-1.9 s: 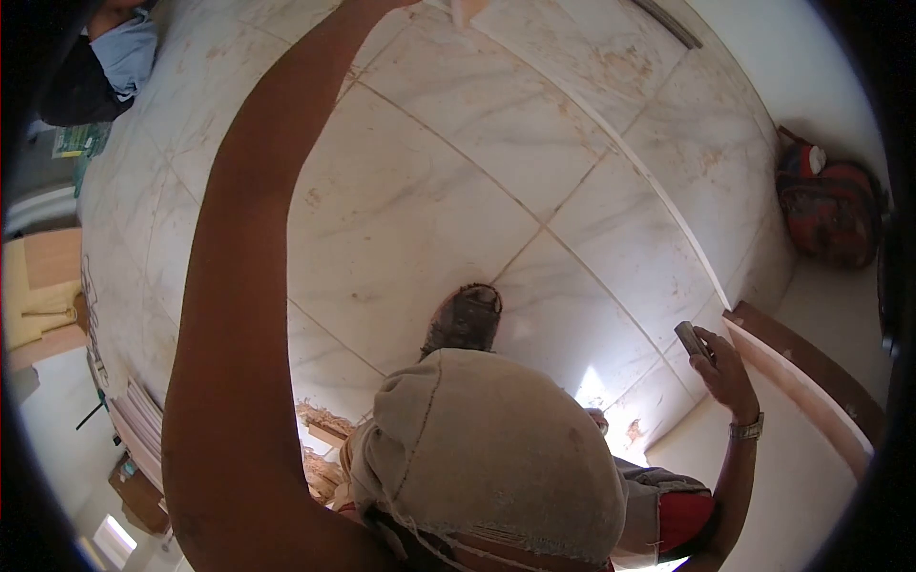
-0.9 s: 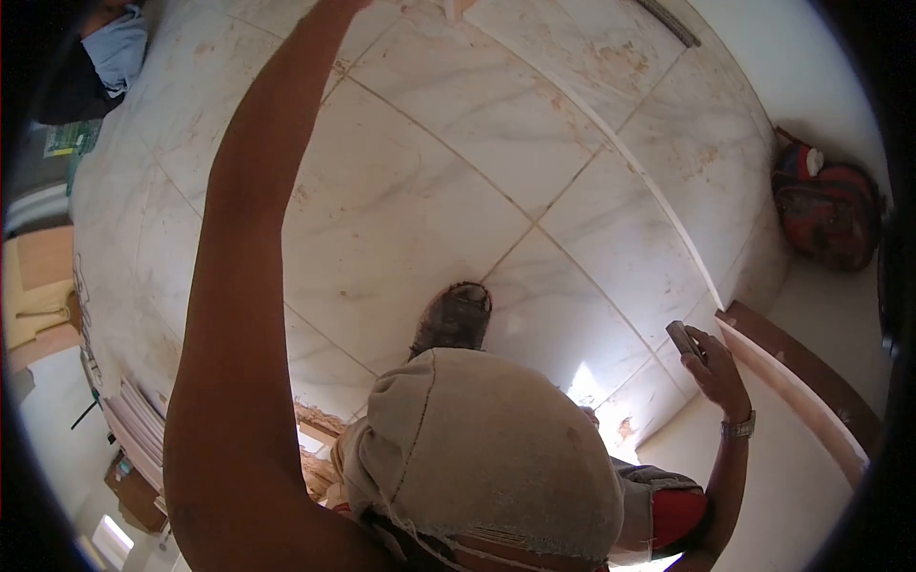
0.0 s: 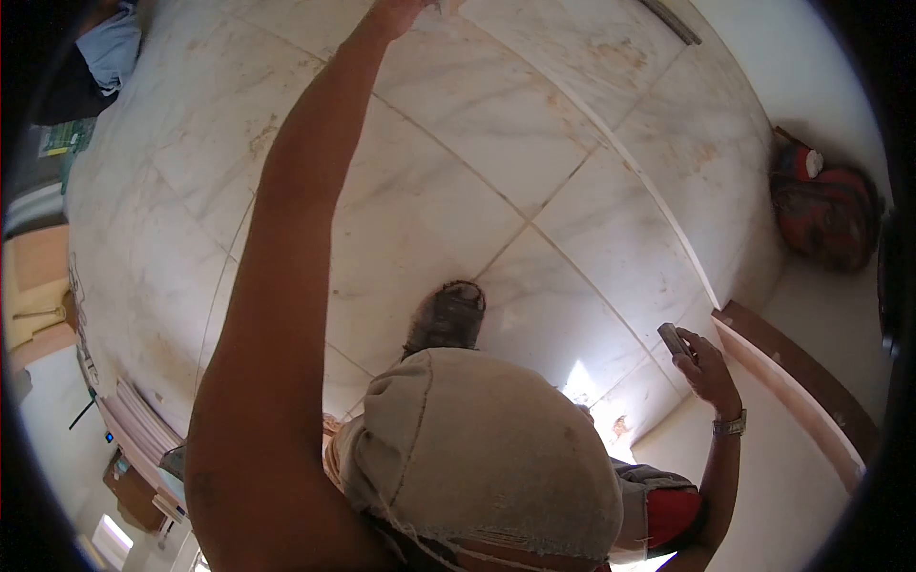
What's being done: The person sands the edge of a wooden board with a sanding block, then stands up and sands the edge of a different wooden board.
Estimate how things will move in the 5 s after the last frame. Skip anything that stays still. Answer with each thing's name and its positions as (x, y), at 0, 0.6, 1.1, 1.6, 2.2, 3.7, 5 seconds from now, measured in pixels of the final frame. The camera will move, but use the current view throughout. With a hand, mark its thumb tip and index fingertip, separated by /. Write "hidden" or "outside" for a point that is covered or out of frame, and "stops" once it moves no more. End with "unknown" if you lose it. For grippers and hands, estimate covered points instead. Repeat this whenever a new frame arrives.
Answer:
left hand: outside outside (486, 23)/outside (485, 11)/outside (442, 15)/outside (458, 22)/(447, 17) outside

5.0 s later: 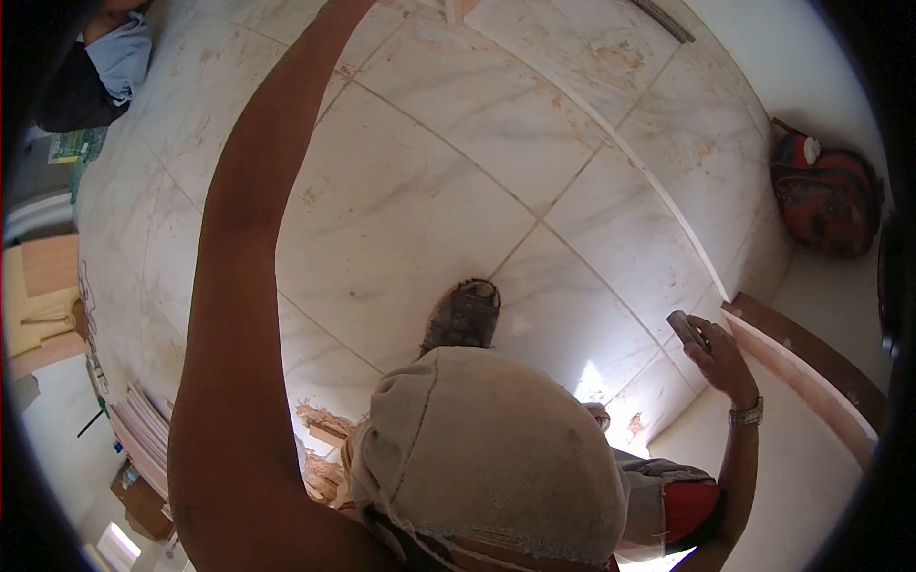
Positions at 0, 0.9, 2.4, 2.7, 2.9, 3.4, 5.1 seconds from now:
sanding block: (687, 332) (695, 320) hidden hidden outside outside hidden
left hand: outside (548, 89)/(561, 97) unknown
right hand: (690, 350)/(692, 319) (700, 324)/(700, 286) unknown

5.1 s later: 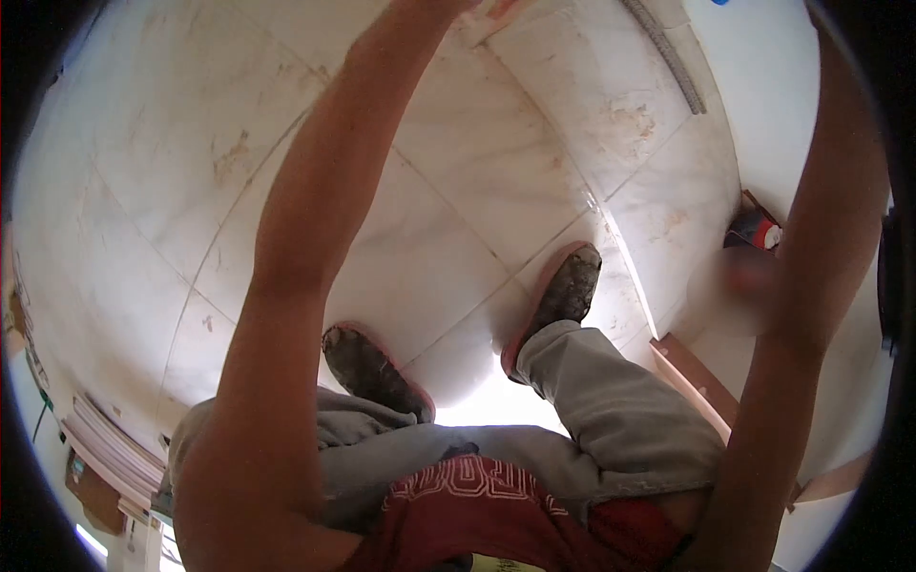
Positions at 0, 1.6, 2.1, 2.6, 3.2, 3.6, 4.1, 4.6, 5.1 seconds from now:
sanding block: hidden hidden hidden (443, 18) (629, 132) (660, 106) outside outside (502, 24)

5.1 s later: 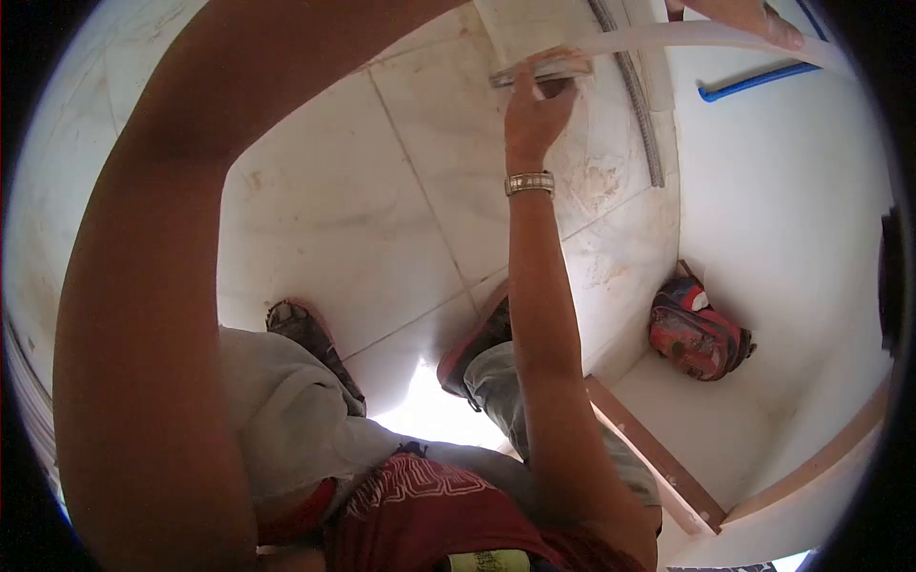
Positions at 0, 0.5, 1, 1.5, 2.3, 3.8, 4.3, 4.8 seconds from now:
sanding block: (541, 71) (527, 89) (544, 76) (692, 128) hidden hidden (567, 315) (567, 312)
right hand: (529, 61)/(563, 62) (523, 74)/(550, 78) (525, 60)/(571, 75) (682, 157)/(704, 140) unknown

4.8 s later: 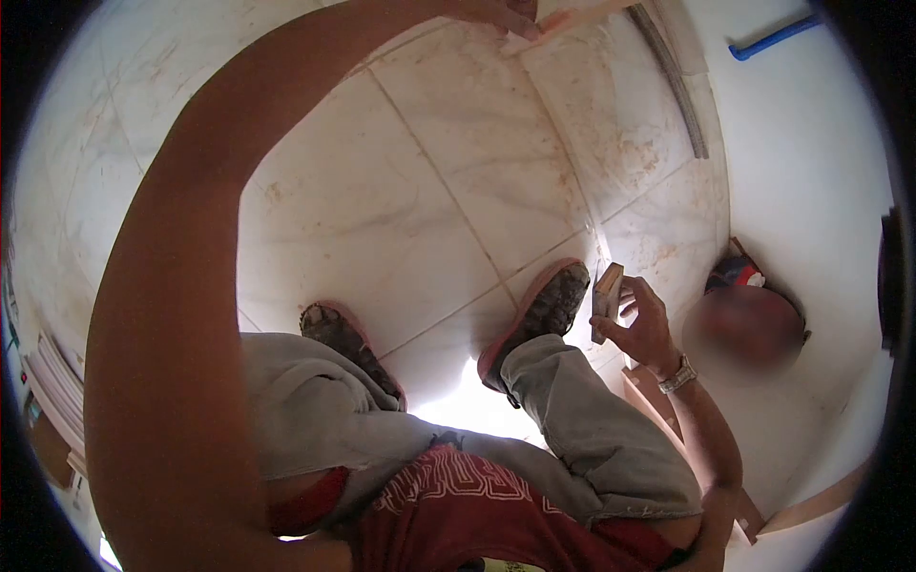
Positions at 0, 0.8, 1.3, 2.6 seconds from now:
left hand: (528, 33)/(518, 26) (516, 46)/(494, 38) (511, 45)/(506, 30) (522, 38)/(518, 27)

